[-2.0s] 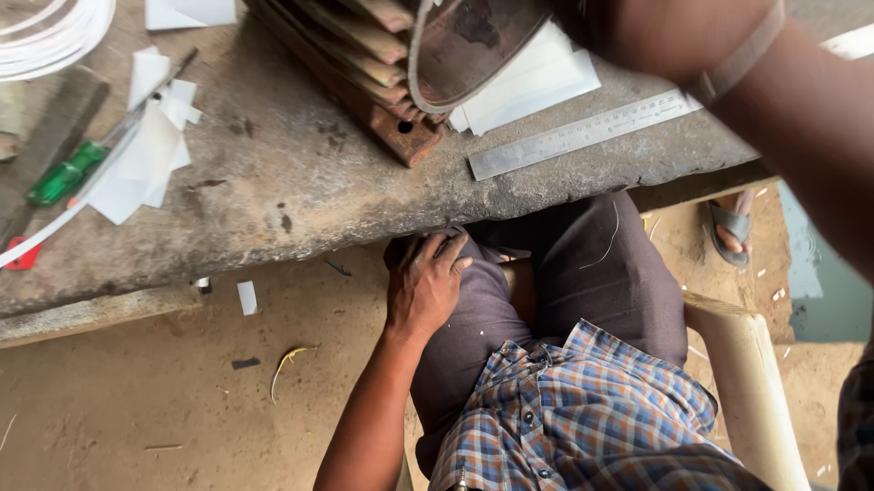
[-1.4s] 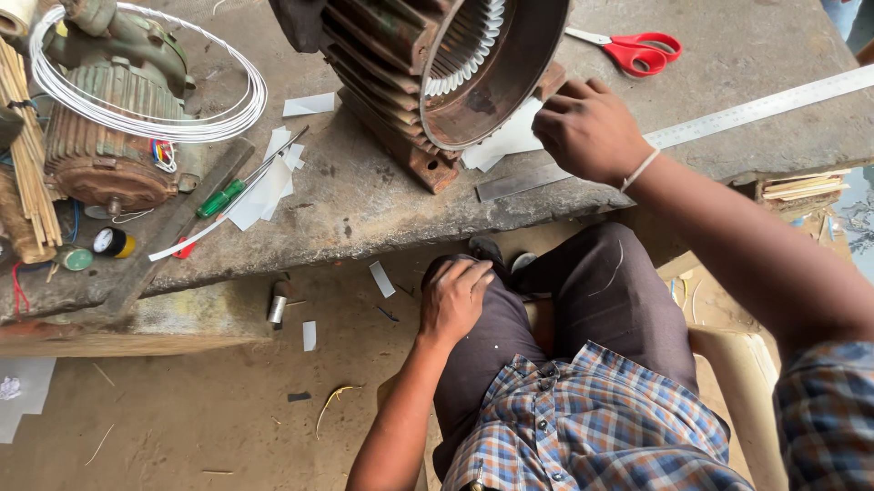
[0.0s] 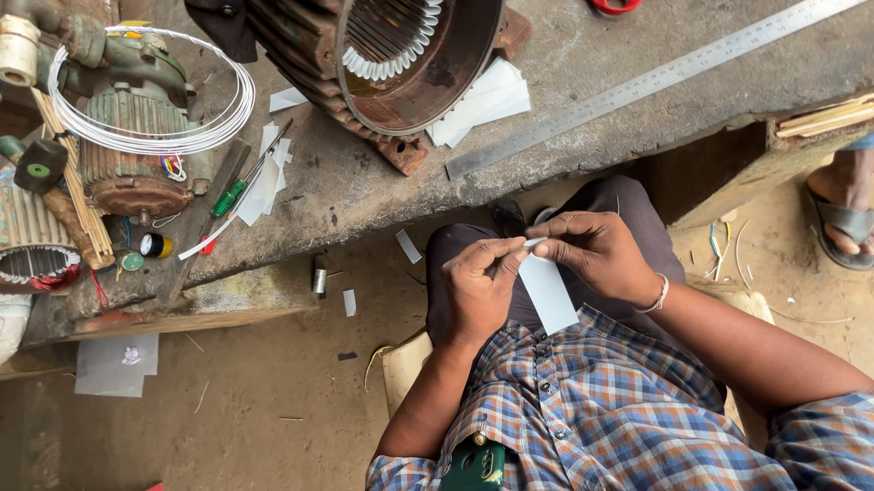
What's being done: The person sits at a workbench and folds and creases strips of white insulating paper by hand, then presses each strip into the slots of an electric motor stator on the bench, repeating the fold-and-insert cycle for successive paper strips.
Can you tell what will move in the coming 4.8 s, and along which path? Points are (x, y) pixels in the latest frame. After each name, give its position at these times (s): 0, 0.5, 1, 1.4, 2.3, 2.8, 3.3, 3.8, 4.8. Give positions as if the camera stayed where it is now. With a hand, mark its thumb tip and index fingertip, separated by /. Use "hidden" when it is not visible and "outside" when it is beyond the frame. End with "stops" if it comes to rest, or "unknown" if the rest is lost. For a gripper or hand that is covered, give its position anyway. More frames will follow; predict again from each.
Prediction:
white insulating paper strip: (548, 289) (547, 292) (544, 279) (535, 272) (529, 272) (529, 275) (537, 277) (505, 288) (553, 299)
left hand: (522, 251)/(517, 240) (529, 251)/(524, 245) (528, 257)/(525, 248) (523, 255)/(522, 250) (524, 250)/(526, 249) (525, 253)/(522, 253) (535, 277)/(531, 272) (489, 255)/(484, 251) (529, 259)/(524, 244)
right hand: (541, 253)/(532, 234) (542, 249)/(538, 244) (542, 247)/(543, 240) (540, 250)/(537, 250) (538, 244)/(534, 246) (539, 260)/(540, 263) (540, 259)/(535, 258) (525, 299)/(517, 284) (551, 260)/(542, 256)

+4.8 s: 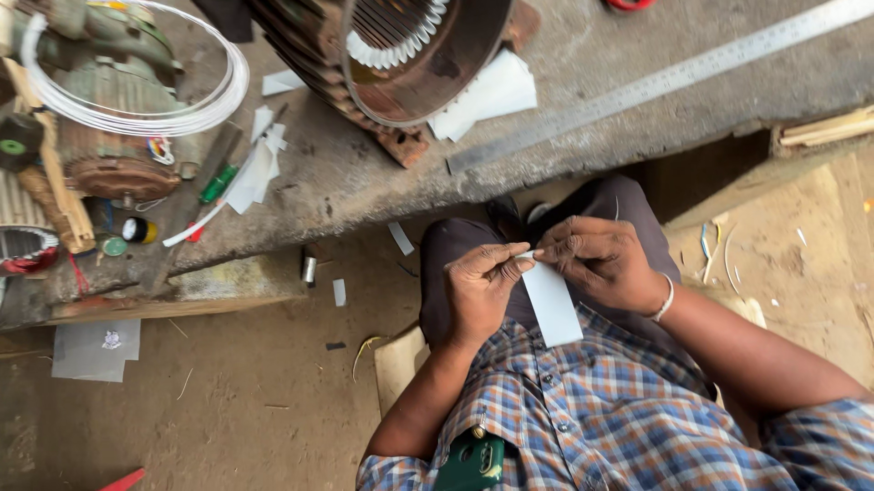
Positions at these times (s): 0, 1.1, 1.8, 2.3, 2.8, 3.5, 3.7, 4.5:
white insulating paper strip: (552, 300) (547, 293) (526, 288) (527, 283) (534, 287) (426, 204) (456, 164) (471, 180)
long steel ruler: (658, 83) (658, 83) (658, 83) (658, 83) (658, 83) (697, 83) (696, 73) (670, 60)
left hand: (529, 259)/(524, 244) (528, 262)/(523, 254) (516, 262)/(518, 257) (518, 257)/(523, 254) (527, 279)/(527, 279) (456, 205)/(461, 196) (507, 182)/(509, 169) (508, 209)/(519, 173)
right hand: (552, 261)/(543, 257) (542, 255)/(540, 253) (539, 260)/(532, 267) (538, 253)/(532, 257) (543, 271)/(539, 268) (562, 238)/(548, 206) (576, 244)/(560, 215) (520, 147)/(507, 128)

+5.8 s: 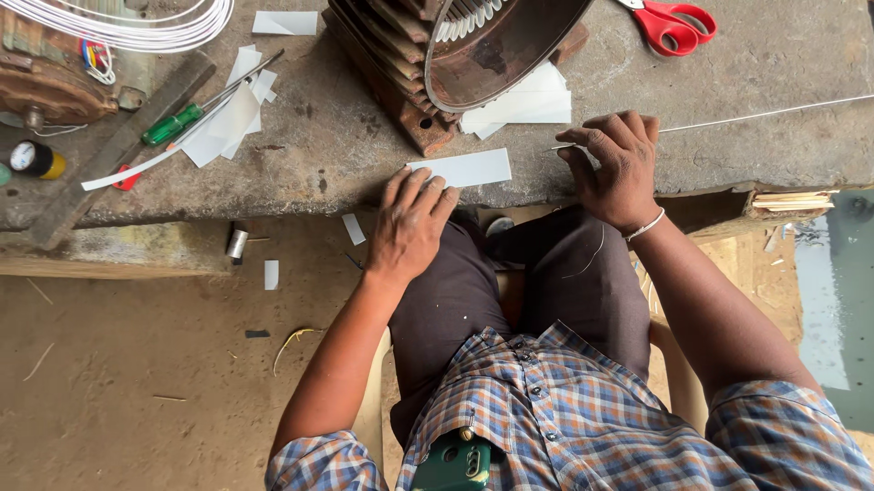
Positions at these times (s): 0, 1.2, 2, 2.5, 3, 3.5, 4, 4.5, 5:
white insulating paper strip: (460, 169) (464, 184) (475, 177) (450, 215) (506, 273) (506, 250) (484, 133) (419, 69) (414, 65)
long steel ruler: (731, 120) (814, 127) (736, 115) (723, 122) (684, 127) stops
left hand: (446, 206)/(457, 186) (498, 219)/(522, 191) (503, 212)/(515, 179) (482, 228)/(495, 209) (503, 277)/(489, 267) (493, 264)/(480, 226) (439, 249)/(413, 207) (360, 319)/(339, 299) (359, 317)/(339, 303)
right hand: (561, 152)/(562, 138) (526, 197)/(512, 175) (532, 175)/(522, 150) (512, 181)/(495, 152) (511, 249)/(504, 249) (509, 299)/(496, 251) (477, 159)/(484, 128) (414, 18)/(410, 18) (402, 5)/(400, 2)

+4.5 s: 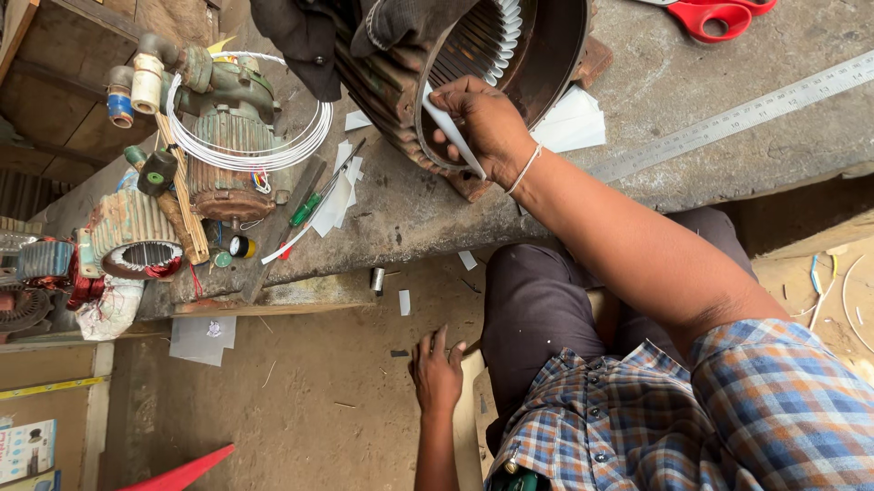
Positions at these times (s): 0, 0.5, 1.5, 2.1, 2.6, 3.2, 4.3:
white insulating paper strip: (453, 132) (454, 127) (438, 111) (430, 101) (440, 114) hidden hidden
left hand: (461, 342)/(443, 325) (460, 340)/(444, 328) (466, 343)/(450, 332) (468, 344)/(455, 332) (469, 344)/(456, 333) (465, 345)/(456, 334) (472, 337)/(470, 325)
right hand: (440, 96)/(437, 96) (434, 86)/(432, 83) (435, 90)/(436, 105) (428, 112)/(449, 67) (428, 94)/(441, 61) (424, 98)/(436, 78) (577, 149)/(584, 139)

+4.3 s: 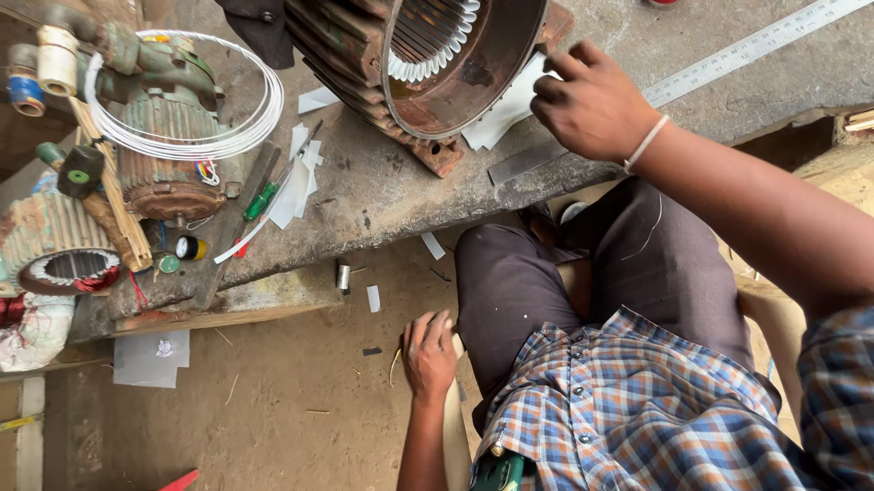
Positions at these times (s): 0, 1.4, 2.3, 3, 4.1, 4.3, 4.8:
white insulating paper strip: hidden (592, 295) (598, 298) (574, 299) (576, 290) stops
left hand: (449, 319)/(445, 307) (566, 260)/(561, 246) (574, 266)/(566, 257) (561, 268)/(564, 262) (564, 263)/(567, 263) (560, 259)/(562, 257) (562, 271)/(560, 268)
right hand: (544, 116)/(549, 106) (588, 258)/(581, 242) (585, 257)/(583, 256) (584, 260)/(574, 264) (584, 251)/(576, 253) (581, 257)/(576, 259) (594, 263)/(584, 267)

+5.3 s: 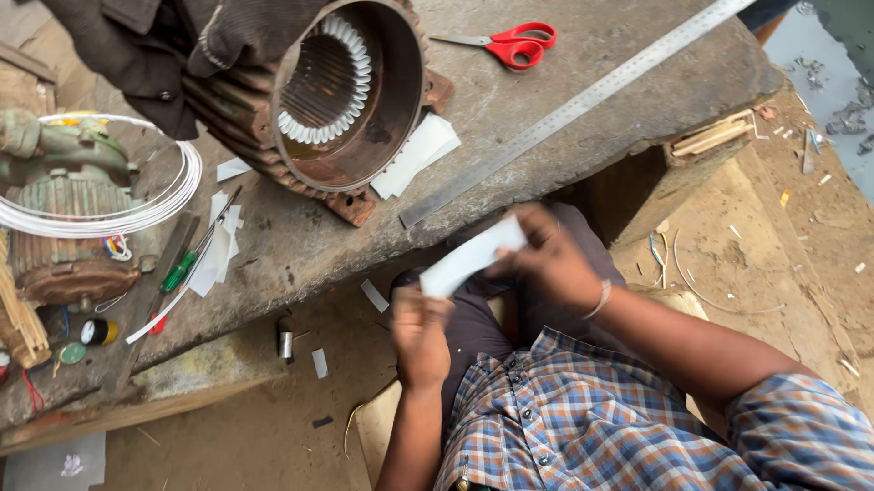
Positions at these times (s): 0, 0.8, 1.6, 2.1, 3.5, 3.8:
white insulating paper strip: (472, 255) (511, 327) (505, 326) (492, 309) (468, 329) (367, 275)
long steel ruler: (580, 105) (580, 105) (580, 105) (580, 105) (580, 105) (542, 123)
left hand: (447, 305)/(441, 303) (481, 290)/(474, 277) (484, 293)/(480, 287) (483, 296)/(481, 292) (462, 303)/(461, 303) (382, 277)/(382, 274)
right hand: (503, 257)/(503, 233) (501, 295)/(492, 278) (499, 289)/(497, 289) (497, 289)/(495, 289) (478, 322)/(484, 317) (453, 250)/(432, 213)

